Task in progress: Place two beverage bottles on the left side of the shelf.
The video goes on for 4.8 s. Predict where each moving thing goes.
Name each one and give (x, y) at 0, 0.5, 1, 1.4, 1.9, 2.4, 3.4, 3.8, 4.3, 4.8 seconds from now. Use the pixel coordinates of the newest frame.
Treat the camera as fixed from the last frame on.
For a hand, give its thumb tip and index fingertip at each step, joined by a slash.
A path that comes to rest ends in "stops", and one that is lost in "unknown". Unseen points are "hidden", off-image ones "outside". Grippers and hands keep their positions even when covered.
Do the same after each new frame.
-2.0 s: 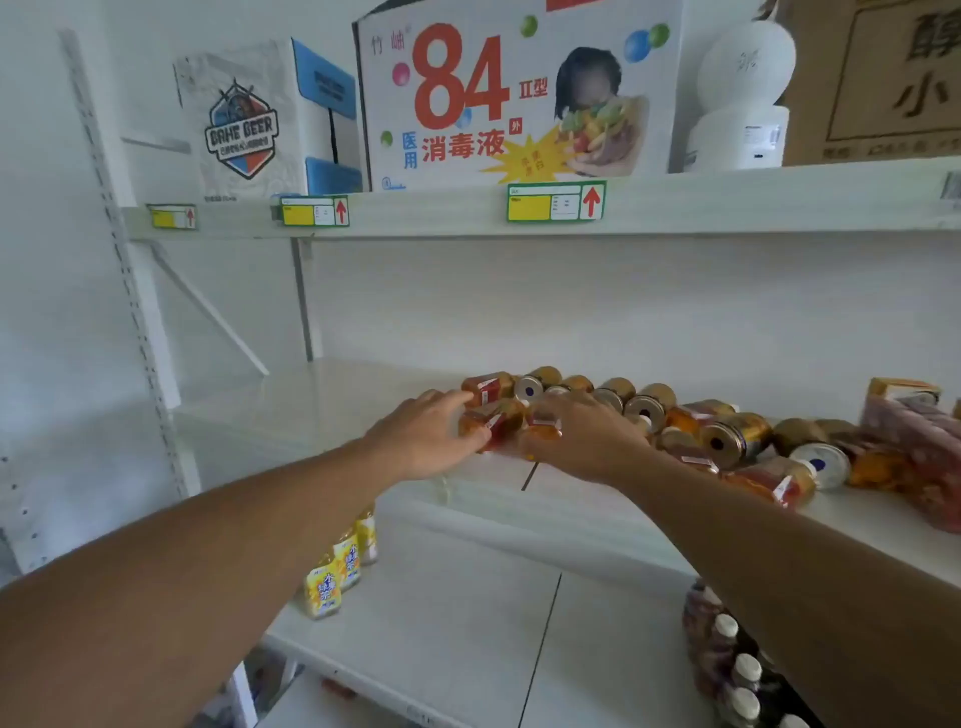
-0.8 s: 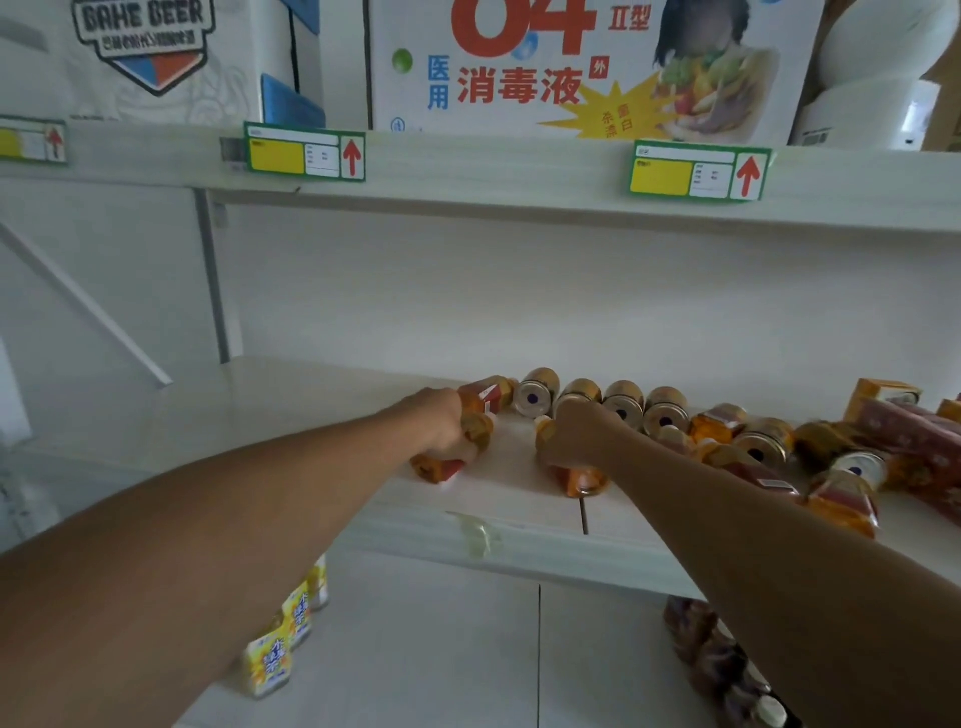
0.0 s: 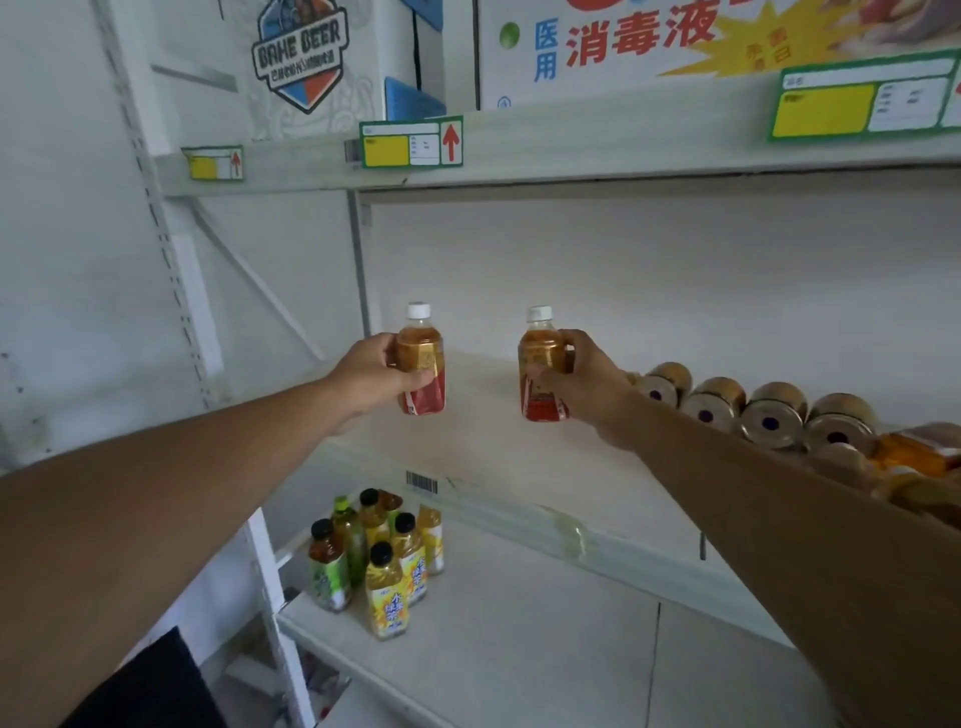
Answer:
amber tea bottle with white cap: (420, 362) (373, 349) (398, 343) (414, 339) stops
amber tea bottle with white cap: (542, 366) (446, 355) (435, 346) (438, 343) stops
amber tea bottle with white cap: (827, 479) (827, 479) (827, 479) (827, 479) (827, 479) (827, 479) (827, 479) (827, 479) (787, 464) (757, 452)
left hand: (433, 378)/(422, 351) (376, 363)/(374, 339) (400, 352)/(398, 329) (412, 349)/(412, 329) (412, 362)/(391, 321) (391, 369)/(376, 325) (659, 465)/(616, 382) (642, 469)/(620, 388) (622, 424)/(588, 373) (615, 397)/(585, 392)
right hand: (533, 366)/(549, 336) (443, 358)/(455, 335) (432, 349)/(448, 328) (433, 349)/(450, 324) (424, 346)/(474, 320) (428, 392)/(468, 347) (716, 490)/(754, 426) (747, 495)/(805, 449) (777, 475)/(789, 444) (749, 459)/(773, 435)

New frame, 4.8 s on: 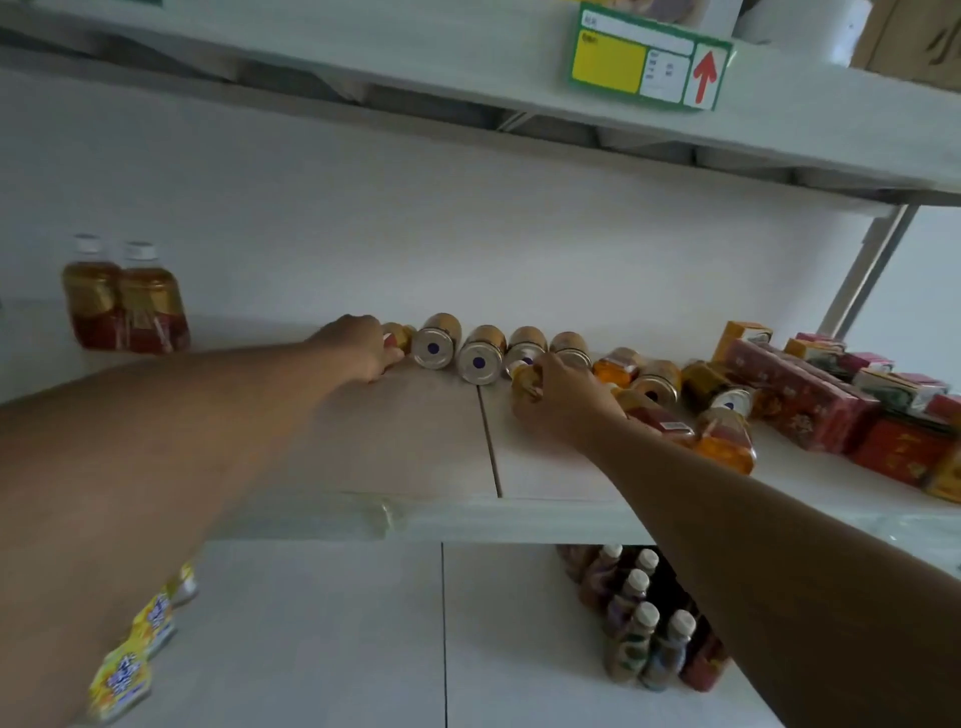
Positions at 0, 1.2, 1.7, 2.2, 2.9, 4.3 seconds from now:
amber tea bottle with white cap: (390, 341) (219, 333) outside outside (71, 320) (64, 311)
amber tea bottle with white cap: (530, 390) (376, 347) (157, 355) (135, 343) (134, 320) (131, 318)
left hand: (399, 353)/(365, 351) (238, 361)/(211, 333) outside (0, 346)/outside (53, 331)/(47, 305) (78, 355)/outside
right hand: (522, 396)/(535, 373) (367, 361)/(387, 339) (145, 371)/(168, 346) (122, 358)/(138, 331) (128, 338)/(141, 317) (173, 373)/(219, 312)

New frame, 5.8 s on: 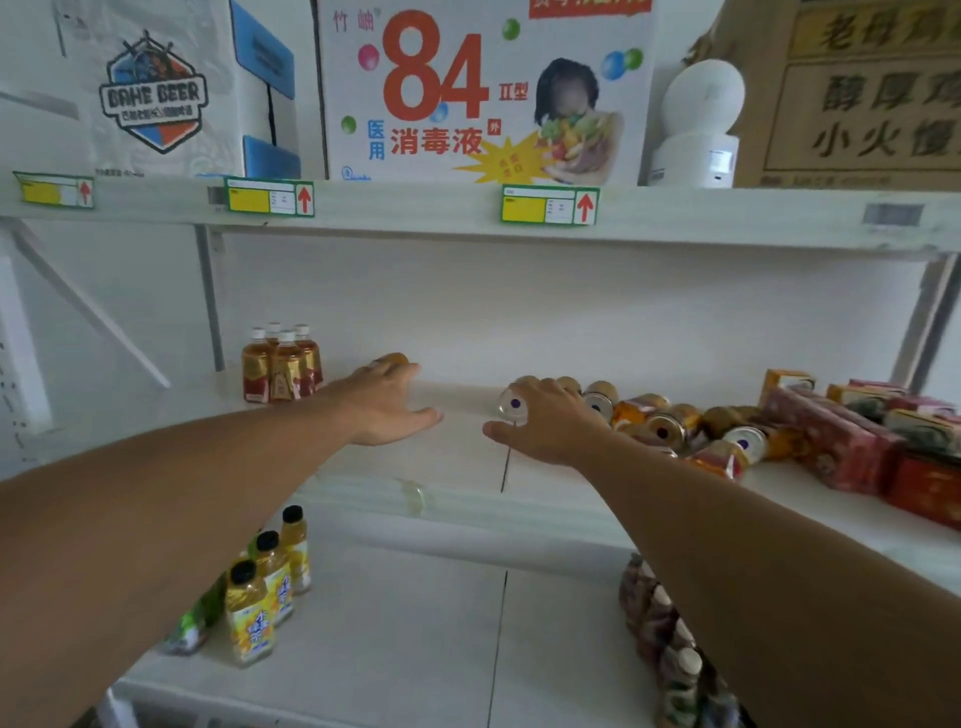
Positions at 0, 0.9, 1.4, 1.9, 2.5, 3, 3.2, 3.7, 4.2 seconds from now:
amber tea bottle with white cap: hidden (645, 460) (645, 460) (644, 467) (609, 462) (521, 409) (442, 424) (247, 413) (251, 394)
amber tea bottle with white cap: (718, 459) (718, 459) (718, 459) (702, 479) (780, 492) (652, 419) (564, 427) (352, 407) (323, 390)
left hand: (445, 408)/(417, 360) (593, 453)/(567, 405) (685, 454)/(639, 416) (691, 429)/(667, 434) (645, 470)/(610, 460) (555, 431)/(514, 402) (477, 445)/(440, 419) (259, 430)/(246, 398) (257, 407)/(252, 383)
right hand: (485, 426)/(513, 390) (638, 456)/(655, 424) (724, 474)/(738, 435) (704, 450)/(694, 453) (746, 473)/(767, 474) (635, 430)/(647, 400) (550, 445)/(560, 402) (341, 426)/(359, 381) (316, 408)/(334, 373)

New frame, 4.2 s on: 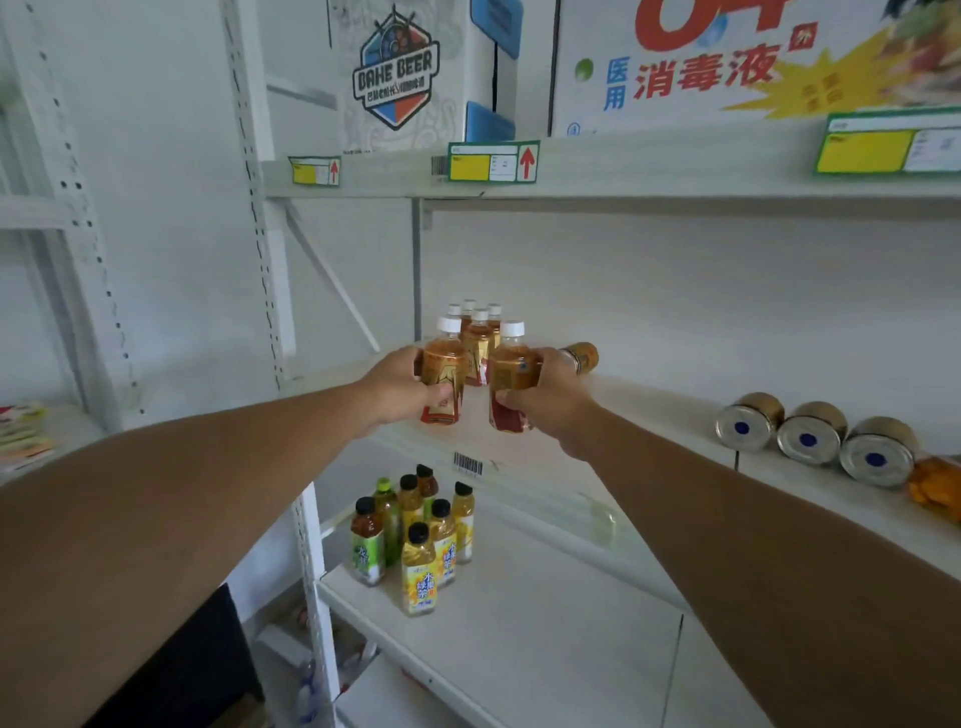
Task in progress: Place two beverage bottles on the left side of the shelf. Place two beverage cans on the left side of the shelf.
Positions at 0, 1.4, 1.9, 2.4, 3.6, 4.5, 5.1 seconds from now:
amber tea bottle with white cap: (443, 372) (439, 351) stops
amber tea bottle with white cap: (512, 378) (466, 354) stops
left hand: (448, 387)/(446, 361) (427, 362)/(433, 348) (432, 372)/(412, 339) (423, 372)/(400, 329) (591, 437)/(551, 377) (630, 445)/(604, 394) (627, 395)/(599, 370)
right hand: (502, 396)/(523, 361) (455, 367)/(481, 353) (450, 365)/(488, 352) (487, 399)/(512, 358) (644, 448)/(668, 398) (736, 469)/(763, 437) (701, 403)/(721, 386)

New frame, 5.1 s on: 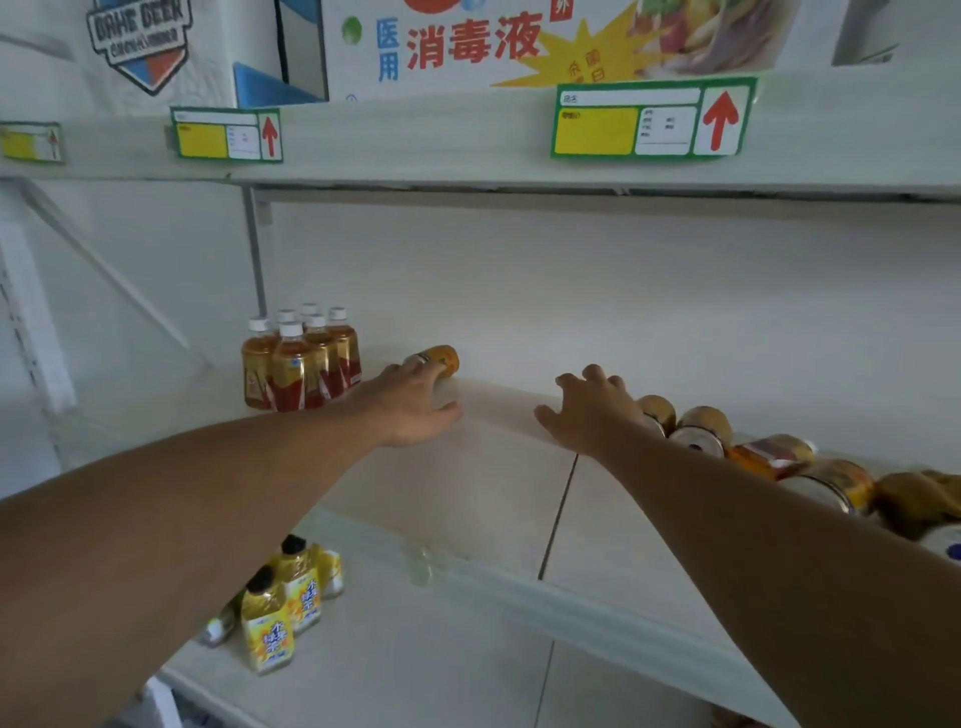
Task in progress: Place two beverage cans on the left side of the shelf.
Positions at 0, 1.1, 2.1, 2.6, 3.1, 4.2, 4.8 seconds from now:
gold drink can: (435, 362) (420, 386) (376, 394) (370, 381) (380, 371) (409, 369) (401, 370)
gold drink can: hidden (545, 409) (473, 397) (467, 386) (440, 382) (440, 374) (438, 375)
left hand: (461, 405)/(440, 376) (439, 401)/(413, 389) (392, 404)/(371, 372) (389, 398)/(364, 360) (396, 385)/(373, 357) (410, 382)/(400, 361) (393, 398)/(382, 359)
right hand: (540, 406)/(563, 385) (524, 410)/(550, 397) (448, 390)/(492, 374) (445, 382)/(484, 357) (420, 382)/(457, 355) (424, 379)/(454, 356) (414, 395)/(465, 350)

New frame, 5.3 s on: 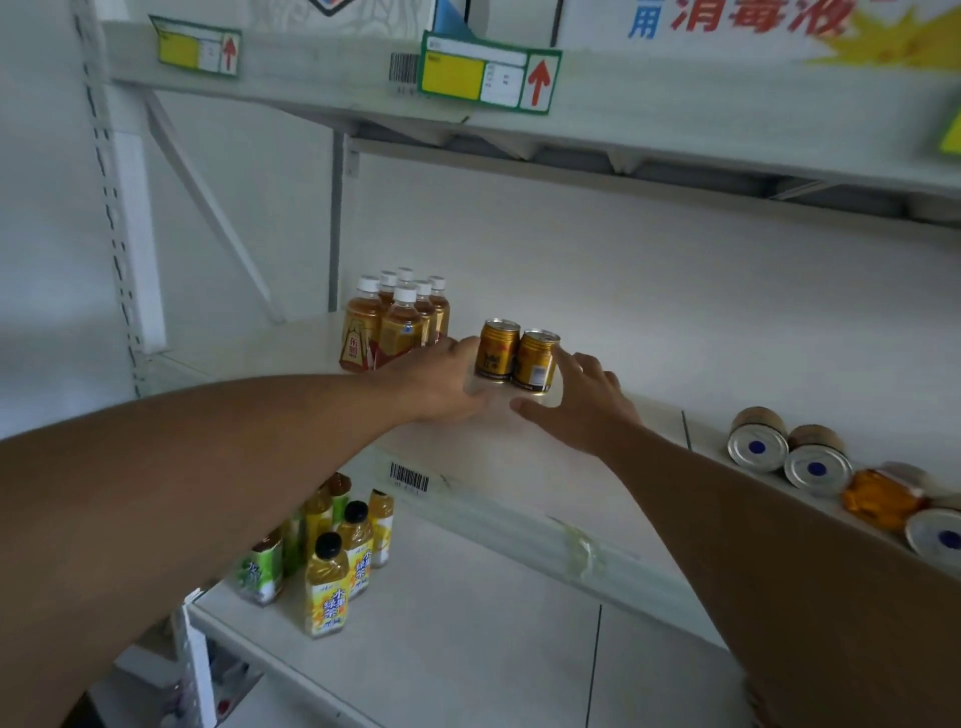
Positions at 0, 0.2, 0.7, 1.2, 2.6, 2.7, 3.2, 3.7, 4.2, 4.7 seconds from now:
gold drink can: (757, 440) (757, 440) (757, 440) (757, 440) (763, 438) (754, 436) (685, 432) (684, 434) (592, 430) (460, 417)
gold drink can: (817, 459) (817, 459) (817, 459) (817, 459) (810, 461) (813, 462) (809, 473) (816, 478) (776, 468) (624, 452)
left hand: (496, 393)/(478, 344) (517, 395)/(493, 337) (707, 476)/(656, 407) (778, 516)/(720, 431) (797, 430)/(748, 430) (782, 435)/(737, 431) (708, 436)/(677, 433) (705, 461)/(663, 441) (634, 466)/(582, 421) (498, 449)/(451, 393)
right hand: (512, 401)/(553, 343) (546, 414)/(585, 354) (748, 503)/(774, 426) (836, 561)/(868, 483) (811, 431)/(808, 442) (804, 435)/(803, 447) (772, 459)/(793, 453) (774, 475)/(806, 457) (735, 466)/(754, 429) (587, 443)/(626, 400)

